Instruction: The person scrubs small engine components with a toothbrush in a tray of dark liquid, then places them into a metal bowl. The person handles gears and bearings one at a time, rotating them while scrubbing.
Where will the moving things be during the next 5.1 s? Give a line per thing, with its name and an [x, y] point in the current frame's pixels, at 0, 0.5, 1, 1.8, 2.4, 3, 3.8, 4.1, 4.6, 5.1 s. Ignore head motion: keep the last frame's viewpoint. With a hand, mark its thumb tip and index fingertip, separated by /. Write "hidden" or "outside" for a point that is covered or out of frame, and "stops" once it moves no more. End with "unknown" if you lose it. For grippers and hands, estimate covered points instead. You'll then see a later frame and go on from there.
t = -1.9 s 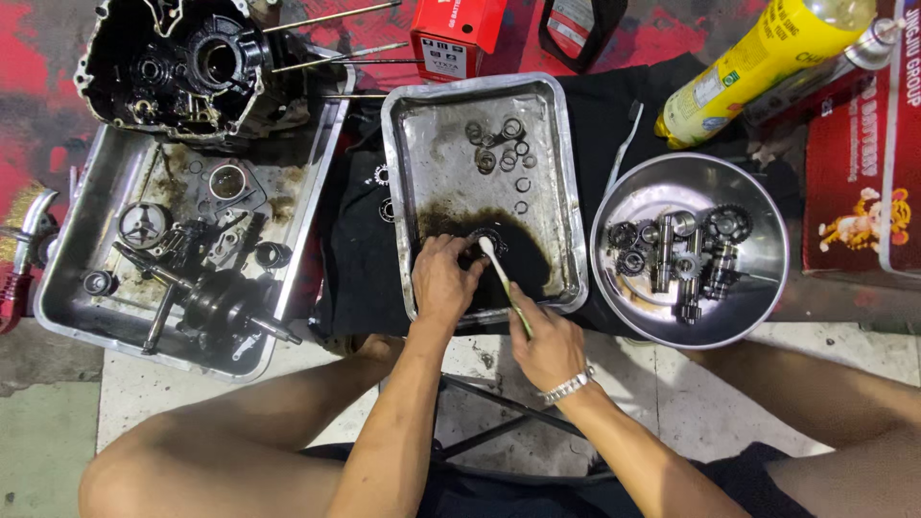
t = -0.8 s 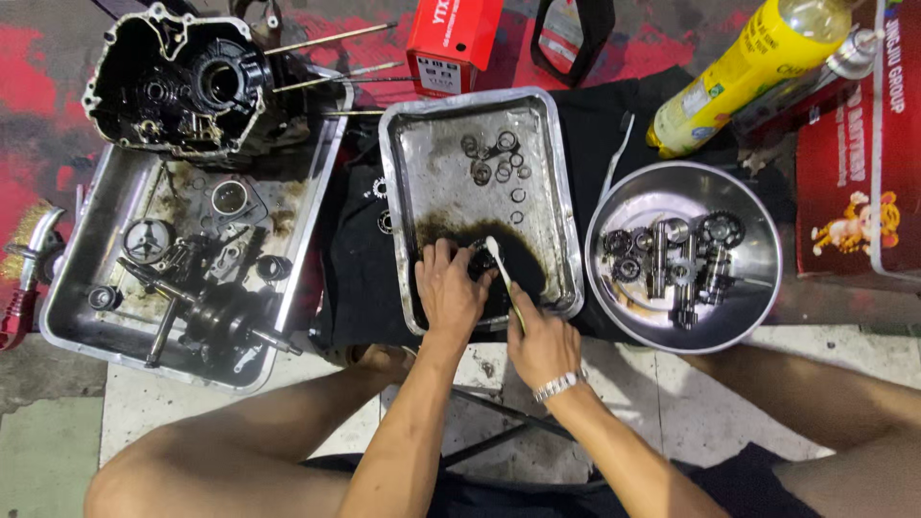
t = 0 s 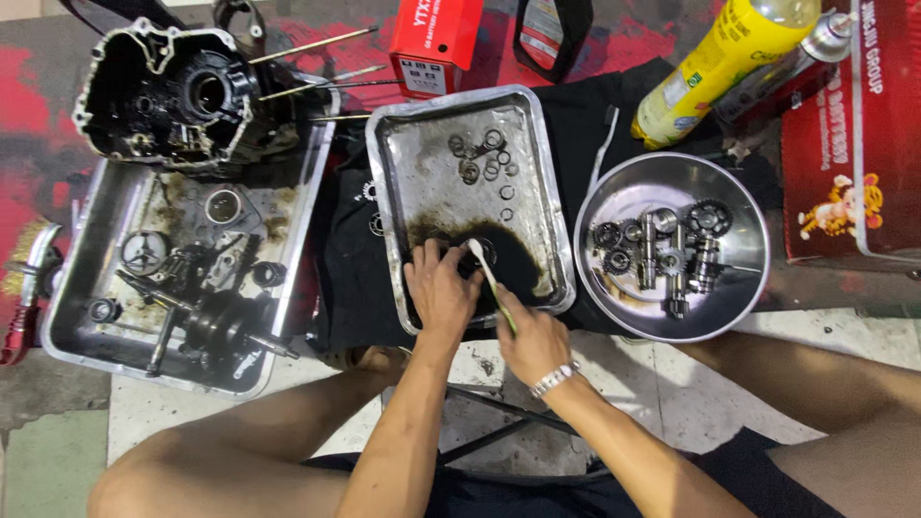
green and white toothbrush: [492, 285] [496, 289] [509, 294] [510, 274] [509, 278] [510, 278] [504, 285] [495, 276] [507, 296] [531, 293]
right hand: [504, 319]/[500, 289] [503, 318]/[501, 290] [524, 327]/[517, 297] [540, 313]/[518, 277] [540, 316]/[517, 278] [536, 310]/[518, 274] [507, 313]/[512, 287] [498, 304]/[502, 282] [509, 332]/[511, 299] [533, 321]/[540, 297]

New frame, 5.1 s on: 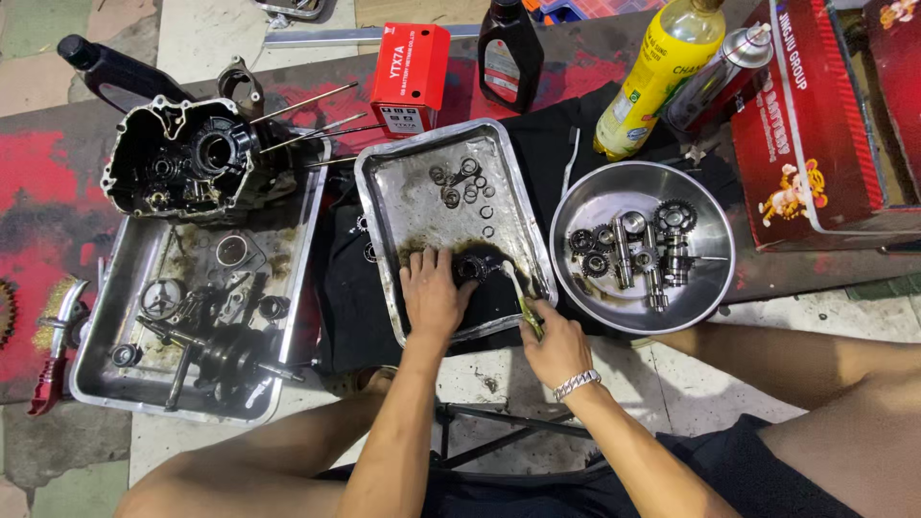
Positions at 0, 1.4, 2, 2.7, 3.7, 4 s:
green and white toothbrush: [521, 298] [489, 286] [495, 296] [497, 293] [491, 284] [508, 295]
left hand: [471, 281]/[449, 247] [476, 282]/[461, 264] stops
right hand: [525, 323]/[530, 301] [491, 310]/[492, 288] [504, 325]/[502, 298] [500, 320]/[500, 295] [499, 310]/[498, 287] [515, 321]/[515, 298]

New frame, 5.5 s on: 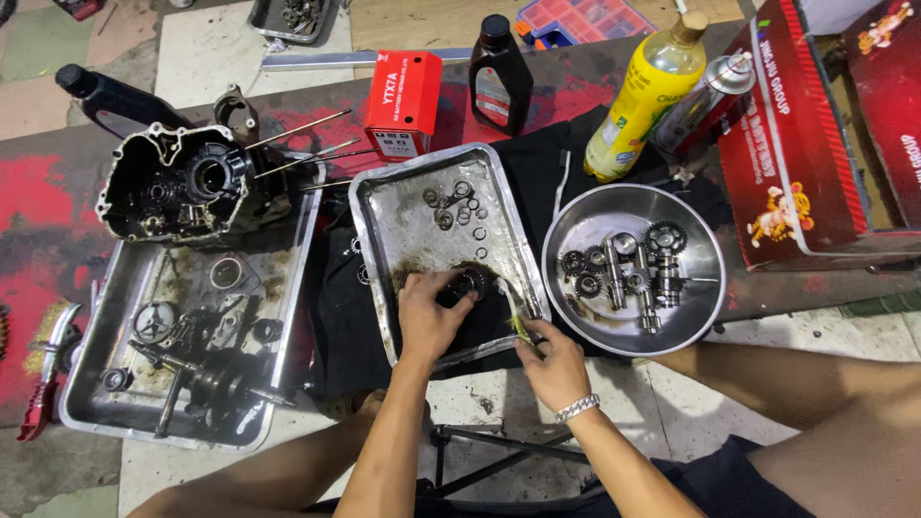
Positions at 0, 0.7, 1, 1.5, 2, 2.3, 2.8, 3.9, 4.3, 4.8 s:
green and white toothbrush: [515, 315] [504, 320] [501, 321] [500, 323] [498, 317] [498, 317] [486, 320] [480, 323] [485, 314] [497, 315]
large dark steel gear: [469, 283] [489, 274] [487, 269] [479, 268] [454, 276] [433, 293] [582, 295] [587, 301] stops
small steel gear: [357, 246] [357, 246] [357, 246] [357, 246] [357, 246] [357, 246] [357, 246] [355, 244] [382, 261] [456, 300]
left hand: [473, 299]/[462, 273] [490, 299]/[476, 260] [483, 293]/[474, 257] [465, 287]/[465, 262] [460, 290]/[447, 266] [452, 301]/[430, 282] [587, 309]/[577, 277] [365, 254]/[352, 233] [395, 273]/[382, 246] [461, 320]/[449, 286]
right hand: [519, 343]/[524, 321] [505, 344]/[514, 325] [503, 345]/[511, 327] [500, 346]/[507, 325] [502, 345]/[508, 325] [504, 346]/[510, 326] [500, 354]/[506, 331] [489, 352]/[497, 334] [493, 344]/[499, 326] [503, 344]/[509, 329]

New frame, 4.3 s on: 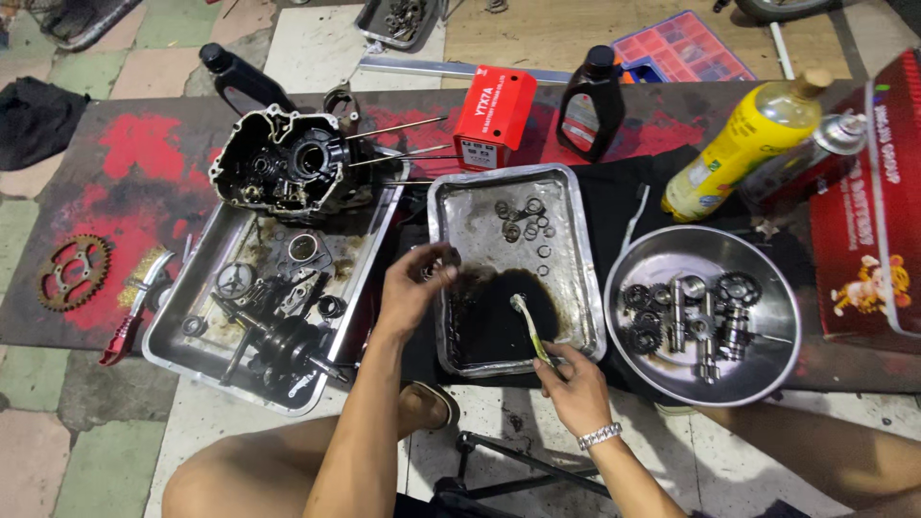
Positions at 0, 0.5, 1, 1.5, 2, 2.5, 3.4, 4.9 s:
small steel gear: [445, 260] [510, 310] [493, 316] [496, 300] [502, 296] stops
left hand: [455, 274]/[446, 247] [512, 331]/[505, 296] [497, 332]/[491, 300] [505, 315]/[494, 289] [507, 313]/[497, 287] [506, 307]/[498, 284] [503, 301]/[504, 287] [502, 302]/[505, 289]

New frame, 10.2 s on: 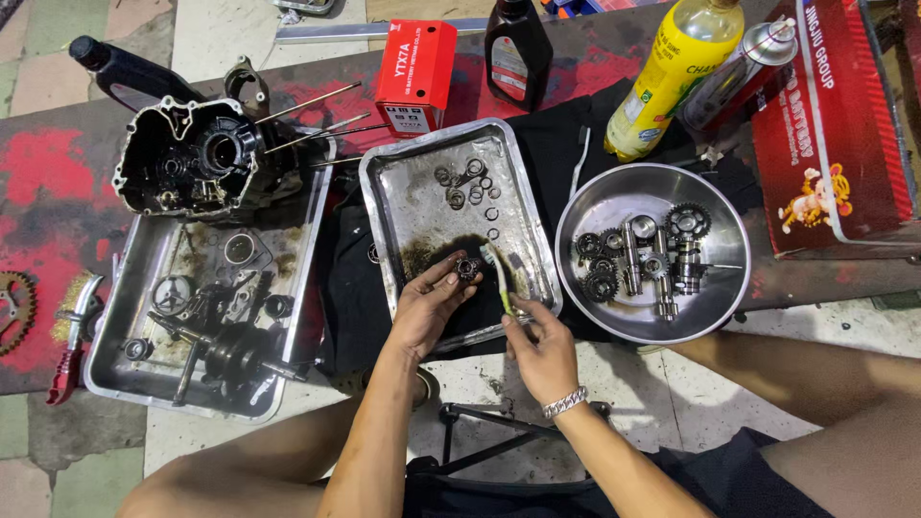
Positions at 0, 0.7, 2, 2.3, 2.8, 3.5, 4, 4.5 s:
green and white toothbrush: [502, 283] [501, 283] [487, 306] [488, 302] [486, 305] [499, 295] [482, 300] [501, 290]
left hand: [455, 275]/[463, 255] [447, 271]/[454, 251] [467, 281]/[459, 264] [466, 282]/[461, 267] [459, 276]/[457, 267] [438, 268]/[448, 266] [450, 271]/[463, 266] [450, 271]/[460, 266]
right hand: [505, 322]/[509, 300] [507, 321]/[516, 294] [492, 347]/[496, 324] [491, 339]/[495, 320] [490, 342]/[494, 319] [506, 327]/[510, 305] [492, 342]/[496, 309] [507, 320]/[511, 302]

